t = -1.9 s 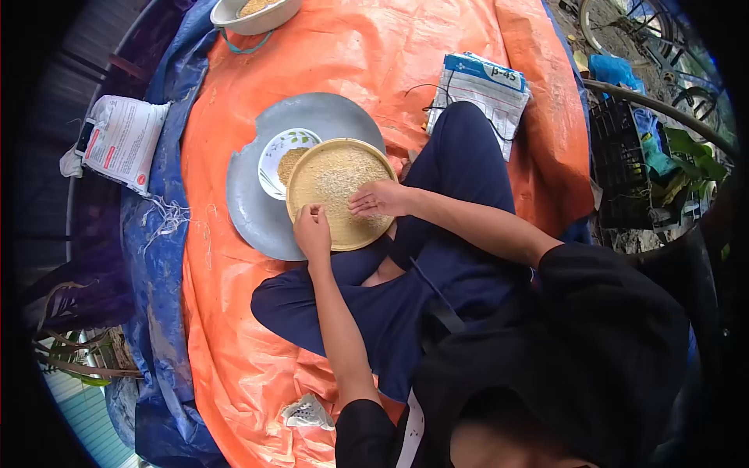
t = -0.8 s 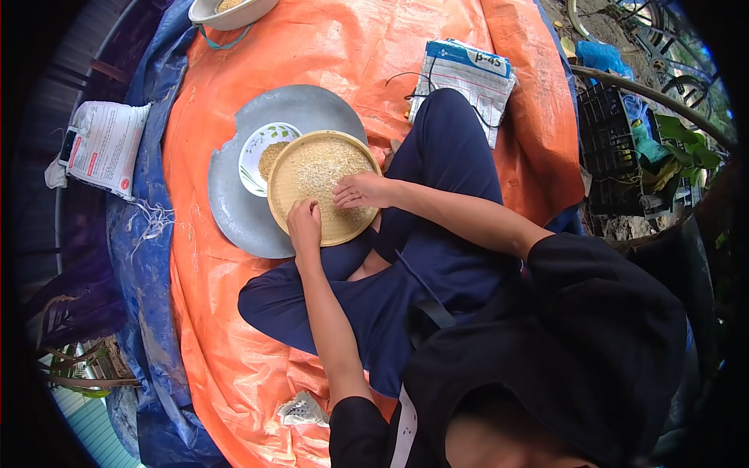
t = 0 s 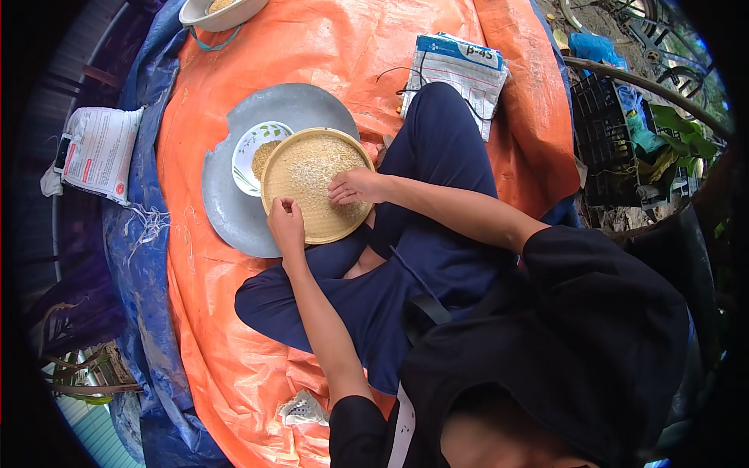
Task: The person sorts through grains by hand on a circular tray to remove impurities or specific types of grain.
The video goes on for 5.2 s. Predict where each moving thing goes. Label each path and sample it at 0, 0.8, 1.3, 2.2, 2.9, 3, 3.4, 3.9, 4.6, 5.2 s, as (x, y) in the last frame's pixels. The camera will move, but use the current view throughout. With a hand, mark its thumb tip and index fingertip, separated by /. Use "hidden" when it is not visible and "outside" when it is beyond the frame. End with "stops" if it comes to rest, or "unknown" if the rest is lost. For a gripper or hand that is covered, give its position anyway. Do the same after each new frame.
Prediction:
left hand: (294, 202)/(290, 202) (305, 205)/(297, 195) (299, 193)/(294, 190) (299, 192)/(297, 187) (304, 191)/(297, 189) (305, 191)/(298, 189) (302, 188)/(297, 188) (310, 190)/(305, 182) (303, 189)/(292, 181) (330, 187)/(325, 176)

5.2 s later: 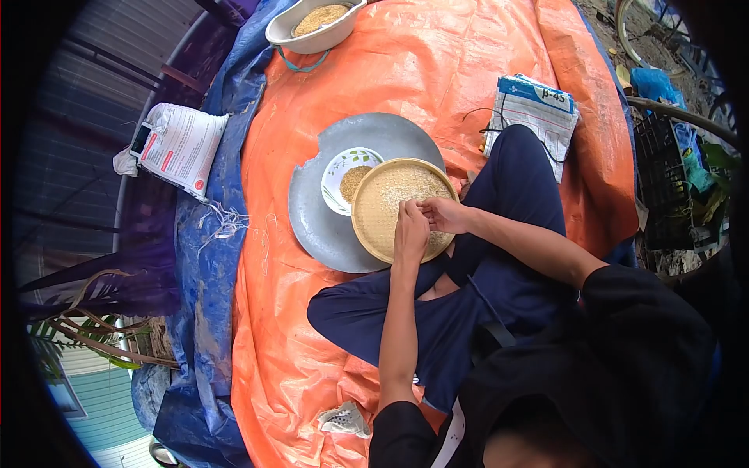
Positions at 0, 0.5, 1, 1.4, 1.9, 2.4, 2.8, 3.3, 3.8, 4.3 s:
left hand: (419, 214)/(415, 203) (380, 214)/(376, 213) (392, 216)/(389, 214) (391, 217)/(387, 216) (398, 217)/(391, 210) (404, 214)/(393, 208) (399, 218)/(392, 214) (398, 215)/(391, 214) (407, 217)/(402, 211) (408, 217)/(407, 208)

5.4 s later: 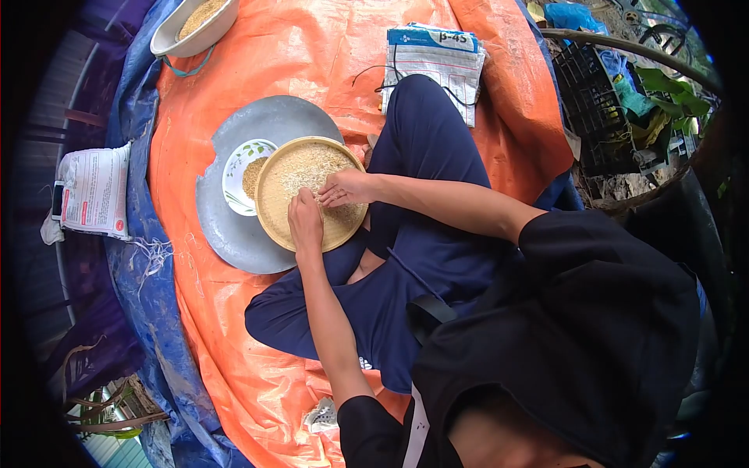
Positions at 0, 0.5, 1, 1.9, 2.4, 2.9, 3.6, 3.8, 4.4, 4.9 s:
left hand: (313, 201)/(308, 198) (316, 200)/(310, 197) (318, 196)/(316, 194) (316, 199)/(306, 197) (303, 194)/(293, 197) (316, 192)/(300, 199) (318, 204)/(311, 201) (316, 204)/(308, 200) (315, 215)/(304, 207) (316, 219)/(310, 208)

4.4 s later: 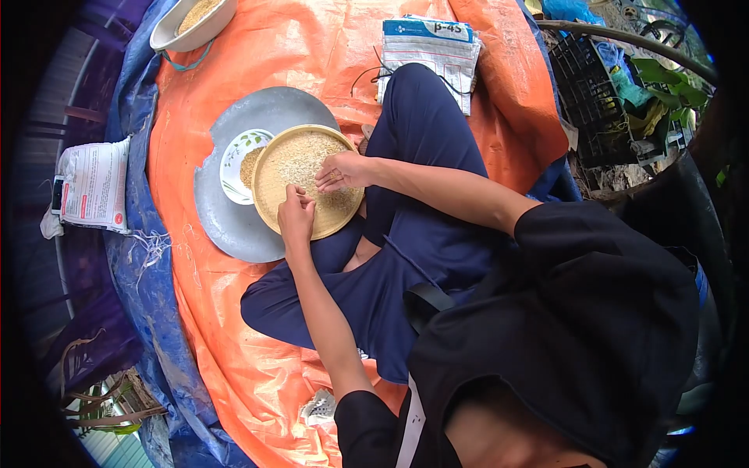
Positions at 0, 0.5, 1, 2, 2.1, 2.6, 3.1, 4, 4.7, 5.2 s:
left hand: (311, 202)/(300, 194) (312, 206)/(306, 196) (312, 204)/(303, 198) (314, 200)/(303, 191) (310, 196)/(295, 189) (311, 184)/(293, 175) (347, 193)/(327, 170) (332, 186)/(327, 188) (338, 187)/(324, 176) (338, 193)/(339, 194)
right hand: (322, 166)/(317, 178) (322, 167)/(318, 177) (321, 164)/(317, 175) (320, 166)/(317, 175) (320, 167)/(318, 177) (320, 169)/(315, 181) (328, 143)/(323, 150) (327, 146)/(321, 154) stops

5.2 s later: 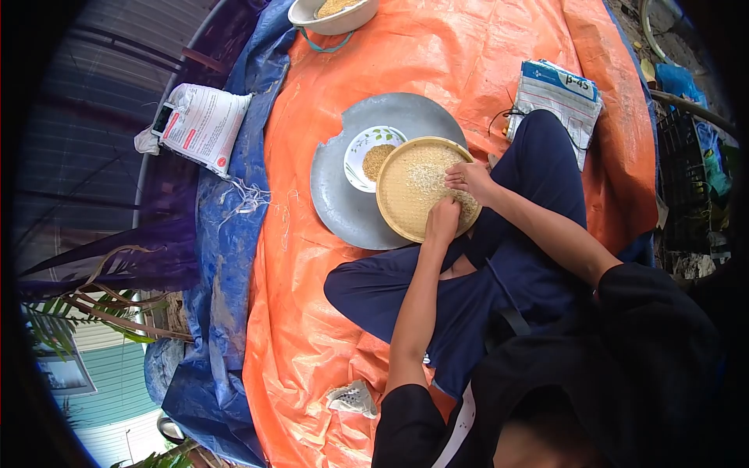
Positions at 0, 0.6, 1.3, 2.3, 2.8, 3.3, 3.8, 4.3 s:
left hand: (455, 208)/(455, 210) (449, 204)/(446, 202) (439, 203)/(438, 201) (432, 192)/(432, 188) (415, 189)/(415, 187) (434, 189)/(434, 182) (424, 195)/(422, 192) (428, 188)/(425, 184)
right hand: (454, 166)/(447, 173) (453, 167)/(447, 174) (447, 173)/(442, 182) (444, 181)/(436, 192) (446, 180)/(437, 187) (445, 184)/(435, 193) (452, 171)/(439, 177) (449, 174)/(441, 182)

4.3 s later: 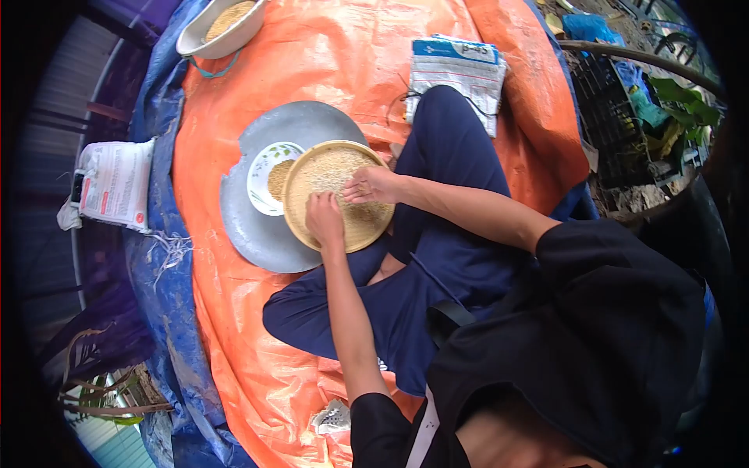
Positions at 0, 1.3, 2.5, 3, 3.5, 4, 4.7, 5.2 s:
left hand: (333, 196)/(329, 193) (332, 194)/(330, 194) (335, 194)/(332, 194) (333, 199)/(331, 201) (314, 206)/(310, 208) (319, 206)/(315, 207) (329, 196)/(325, 195) (327, 197)/(324, 197)
right hand: (351, 177)/(345, 186) (352, 174)/(347, 185) (356, 177)/(351, 186) (354, 177)/(349, 187) (352, 169)/(342, 183) (345, 176)/(335, 200) (355, 166)/(345, 179) (354, 165)/(346, 180)

